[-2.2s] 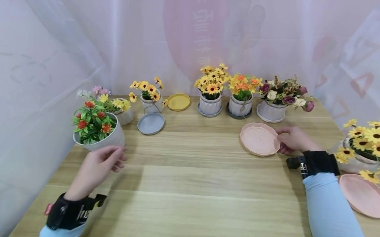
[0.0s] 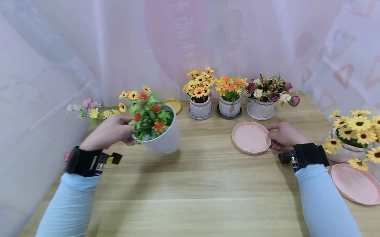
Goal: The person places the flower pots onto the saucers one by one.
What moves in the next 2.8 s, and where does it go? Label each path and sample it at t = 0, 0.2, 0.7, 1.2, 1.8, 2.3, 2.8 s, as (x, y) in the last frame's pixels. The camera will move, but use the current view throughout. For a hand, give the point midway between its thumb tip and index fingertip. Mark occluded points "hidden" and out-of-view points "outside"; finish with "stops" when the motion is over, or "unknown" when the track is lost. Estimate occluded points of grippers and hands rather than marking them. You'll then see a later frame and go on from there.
white pot with red flowers and green leaves: (156, 126) (185, 124) (243, 116) (257, 123) stops
left hand: (133, 129) (160, 125) (217, 114) (234, 118) (234, 117) (236, 116) (234, 114)

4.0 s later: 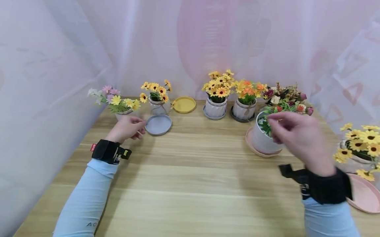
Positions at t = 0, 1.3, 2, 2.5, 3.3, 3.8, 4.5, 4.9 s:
small twine-tied pot of yellow daisies: (157, 99) (157, 99) (157, 99) (157, 100) (159, 99) (164, 91) (182, 97) (183, 100)
yellow saucer: (184, 105) (180, 104) (181, 108) (182, 108) (183, 113) stops
left hand: (142, 123) (154, 127) (145, 106) (147, 99) (151, 97) (157, 91) (173, 95) (175, 97)
right hand: (262, 121) (184, 113) (188, 110) (189, 110) (190, 108) (189, 109) (188, 111) (190, 108)

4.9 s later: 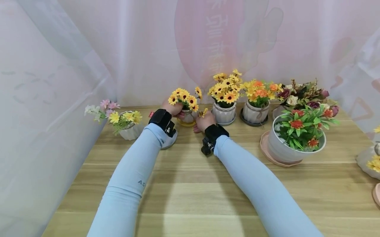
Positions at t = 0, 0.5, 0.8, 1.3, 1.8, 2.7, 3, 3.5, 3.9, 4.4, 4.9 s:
blue-gray saucer: (169, 139) (169, 139) (169, 139) (169, 139) (169, 139) (162, 136) (163, 136) (185, 132) (214, 139) (229, 150) (227, 149)
left hand: (178, 103) (178, 104) (177, 105) (172, 110) (153, 123) (136, 143) (136, 143) (149, 140) (182, 140) (209, 148) (198, 137)
right hand: (195, 114) (196, 113) (195, 115) (193, 117) (192, 134) (170, 131) (170, 130) (193, 127) (221, 135) (235, 145) (235, 145)

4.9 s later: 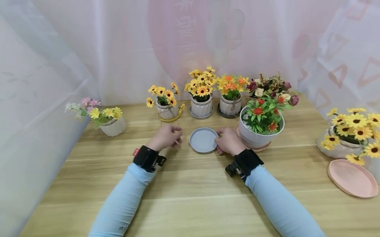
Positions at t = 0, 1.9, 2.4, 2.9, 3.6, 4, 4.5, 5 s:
ribbed pot with pink, white and yellow flowers: (107, 118) hidden (110, 120) (142, 122) (194, 125) (202, 128) stops

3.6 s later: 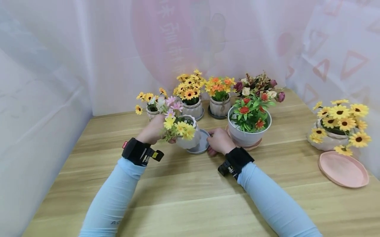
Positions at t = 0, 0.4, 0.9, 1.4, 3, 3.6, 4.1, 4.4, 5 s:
ribbed pot with pink, white and yellow flowers: (182, 128) (191, 131) stops
small smooth pink saucer: (344, 169) (344, 169) (344, 169) (344, 169) hidden (220, 178) (162, 160) (149, 152) (147, 147)
left hand: (173, 127) (178, 125) (175, 128) (178, 131) (145, 157) (159, 167) (145, 155) (138, 148) (132, 146)

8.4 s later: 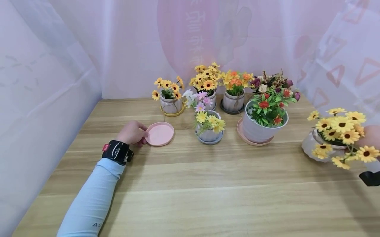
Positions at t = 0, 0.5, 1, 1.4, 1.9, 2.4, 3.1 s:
stone pot with bushy yellow sunflowers: hidden hidden hidden (197, 158) (152, 120) stops

